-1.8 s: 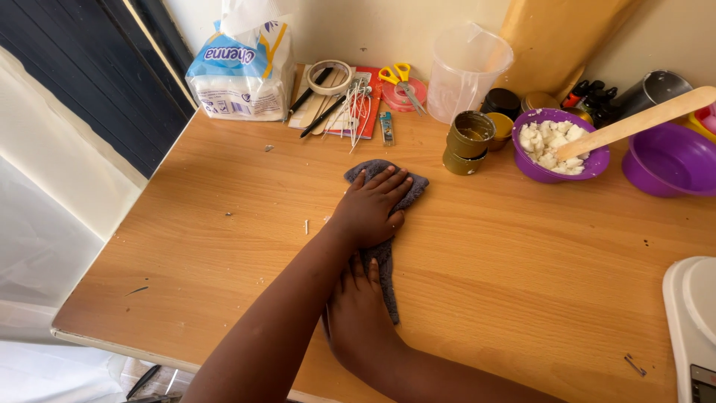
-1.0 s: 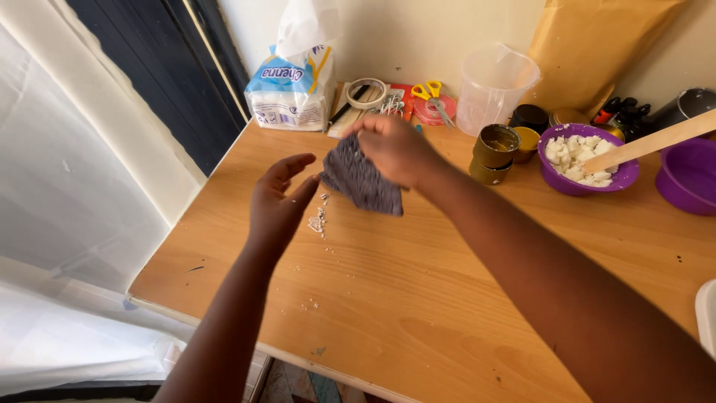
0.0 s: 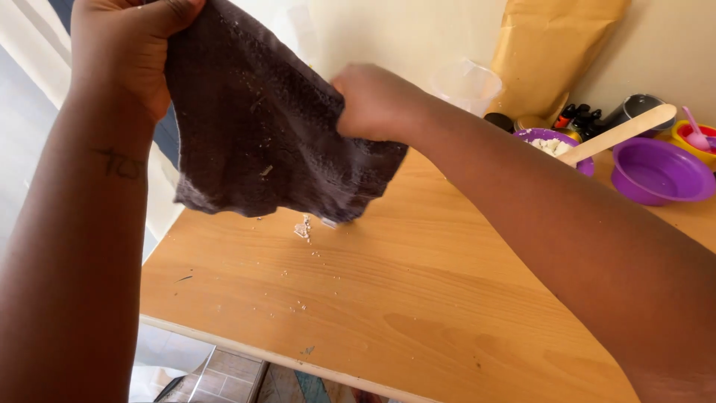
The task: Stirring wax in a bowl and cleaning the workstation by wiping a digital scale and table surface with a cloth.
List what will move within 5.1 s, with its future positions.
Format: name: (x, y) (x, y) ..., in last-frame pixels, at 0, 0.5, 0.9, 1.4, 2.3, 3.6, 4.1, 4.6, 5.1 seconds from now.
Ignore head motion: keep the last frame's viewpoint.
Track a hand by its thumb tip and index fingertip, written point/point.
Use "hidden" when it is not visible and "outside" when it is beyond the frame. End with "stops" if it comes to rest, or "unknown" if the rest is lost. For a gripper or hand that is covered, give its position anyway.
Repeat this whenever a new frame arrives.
dark grey cloth: (274, 129) (264, 118) (290, 132) (296, 146) (291, 116) (458, 214) (569, 298) (594, 307) (561, 288)
left hand: (205, 1)/outside (175, 28)/(159, 32) (183, 59)/(172, 66) (202, 93)/(195, 92) (201, 120)/(191, 108) (417, 164)/(420, 156) (569, 285)/(576, 277) (562, 261)/(576, 283) (415, 193)/(424, 194)
right hand: (343, 115)/(341, 115) (334, 79)/(338, 88) (331, 66)/(347, 77) (343, 75)/(343, 78) (353, 40)/(354, 48) (490, 228)/(489, 203) (594, 262)/(597, 236) (588, 304)/(610, 261) (529, 281)/(581, 247)

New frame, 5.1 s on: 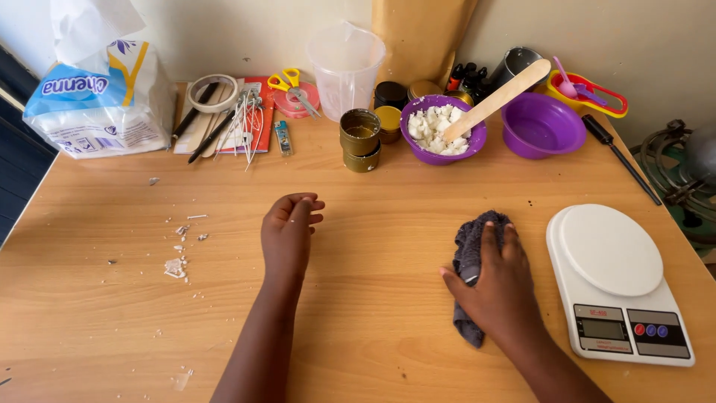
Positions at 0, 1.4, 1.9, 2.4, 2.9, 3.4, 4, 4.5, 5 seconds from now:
dark grey cloth: (477, 272) (425, 237) (355, 362) (491, 301) (337, 265) (401, 369) (466, 235) (368, 321) (501, 325)
left hand: (307, 204)/(319, 201) (306, 211)/(322, 208) (301, 209)/(314, 208) (309, 212)/(323, 211) (296, 208)/(306, 202) (303, 211)/(316, 210) (320, 215)/(331, 213) (308, 215)/(322, 215) (315, 216)/(328, 217)
right hand: (447, 271)/(490, 225) (412, 239)/(412, 200) (357, 396)/(340, 363) (480, 305)/(481, 256) (334, 280)/(316, 239) (399, 393)/(404, 359) (452, 234)/(454, 196) (381, 368)/(355, 318) (495, 343)/(494, 292)

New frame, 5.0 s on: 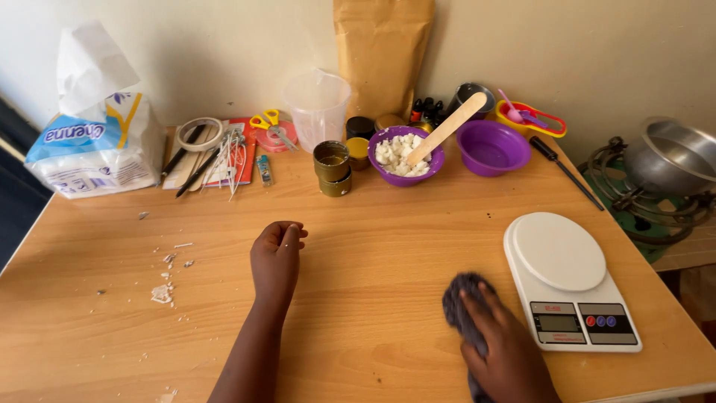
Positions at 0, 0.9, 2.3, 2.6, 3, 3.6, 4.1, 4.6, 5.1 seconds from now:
dark grey cloth: (470, 322) (355, 379) (370, 382) (449, 331) (406, 249) (401, 367) (432, 272) (348, 269) (417, 345)
left hand: (293, 230)/(305, 231) (289, 229)/(303, 229) (291, 229)/(301, 230) (292, 228)/(300, 228) (309, 240)/(298, 223) (317, 250)/(302, 223) (309, 245)/(305, 226) (324, 278)/(342, 230) (389, 310)/(389, 310)
right hand: (466, 341)/(461, 293) outside/(344, 386) outside/(358, 390) (450, 360)/(440, 310) (400, 250)/(394, 217) (405, 393)/(390, 365) (424, 272)/(432, 231) (345, 282)/(331, 252) (443, 350)/(431, 325)

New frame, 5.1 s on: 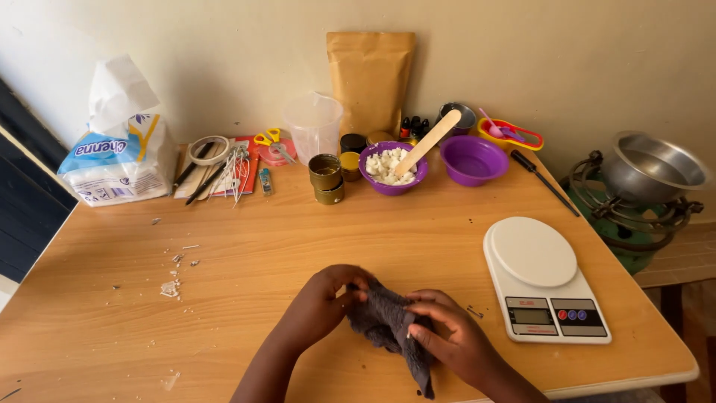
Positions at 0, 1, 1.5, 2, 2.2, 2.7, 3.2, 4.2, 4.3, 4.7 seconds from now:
dark grey cloth: (389, 325) (438, 300) (396, 289) (314, 257) (285, 282) (348, 332) (428, 280) (359, 276) (363, 285) (383, 303)
left hand: (365, 294)/(365, 294) (372, 280)/(390, 271) (434, 274)/(418, 238) (345, 234)/(332, 210) (313, 256)/(293, 232) (404, 325)/(359, 279) (465, 271)/(448, 233) (392, 255)/(369, 225) (397, 265)/(371, 233) (416, 283)/(394, 244)
right hand: (411, 328)/(402, 307) (505, 332)/(478, 317) (416, 363)/(415, 310) (315, 305)/(334, 280) (313, 329)/(308, 295) (387, 384)/(376, 372) (433, 335)/(439, 300) (380, 320)/(377, 288) (383, 333)/(381, 301) (395, 356)/(398, 321)

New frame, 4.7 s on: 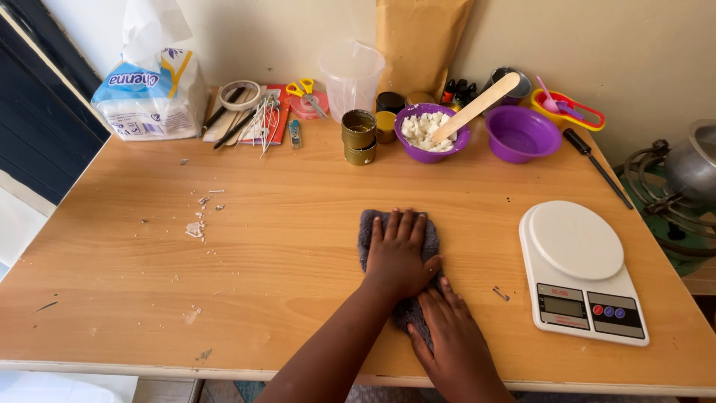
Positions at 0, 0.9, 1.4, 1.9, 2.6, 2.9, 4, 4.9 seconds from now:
dark grey cloth: (403, 271) (392, 204) (393, 245) (429, 224) (397, 204) (383, 233) (397, 195) (437, 258)
left hand: (441, 255)/(422, 212) (425, 187)/(410, 168) (423, 230)/(409, 195) (461, 222)/(456, 187) (423, 186)/(410, 172) (411, 214)/(393, 195) (424, 178)/(413, 165) (472, 253)/(464, 214)
right hand: (409, 325)/(417, 291) (402, 244)/(404, 220) (409, 297)/(407, 268) (431, 276)/(433, 244) (418, 240)/(410, 215) (412, 276)/(405, 247) (409, 224)/(411, 212) (439, 315)/(447, 279)

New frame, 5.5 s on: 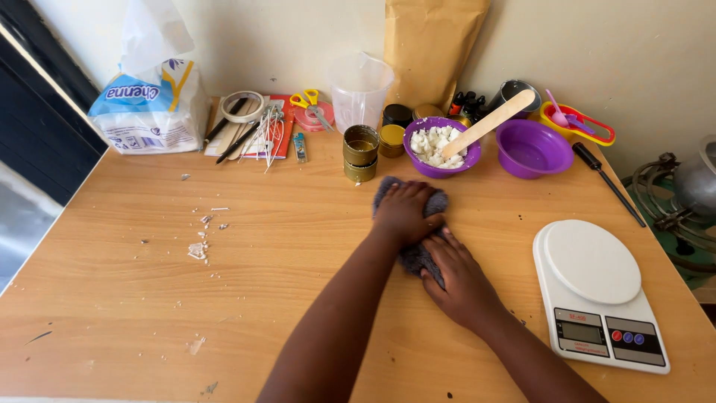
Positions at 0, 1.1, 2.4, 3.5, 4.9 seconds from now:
dark grey cloth: (412, 226) (446, 305) (390, 255) (342, 264) (342, 329)
left hand: (446, 214)/(434, 188) (482, 313)/(480, 264) (408, 254)/(409, 218) (358, 252)/(328, 225) (378, 295)/(339, 262)
right hand: (422, 269)/(422, 242) (428, 371)/(447, 327) (349, 316)/(379, 274) (385, 321)/(370, 287) (373, 400)/(360, 375)

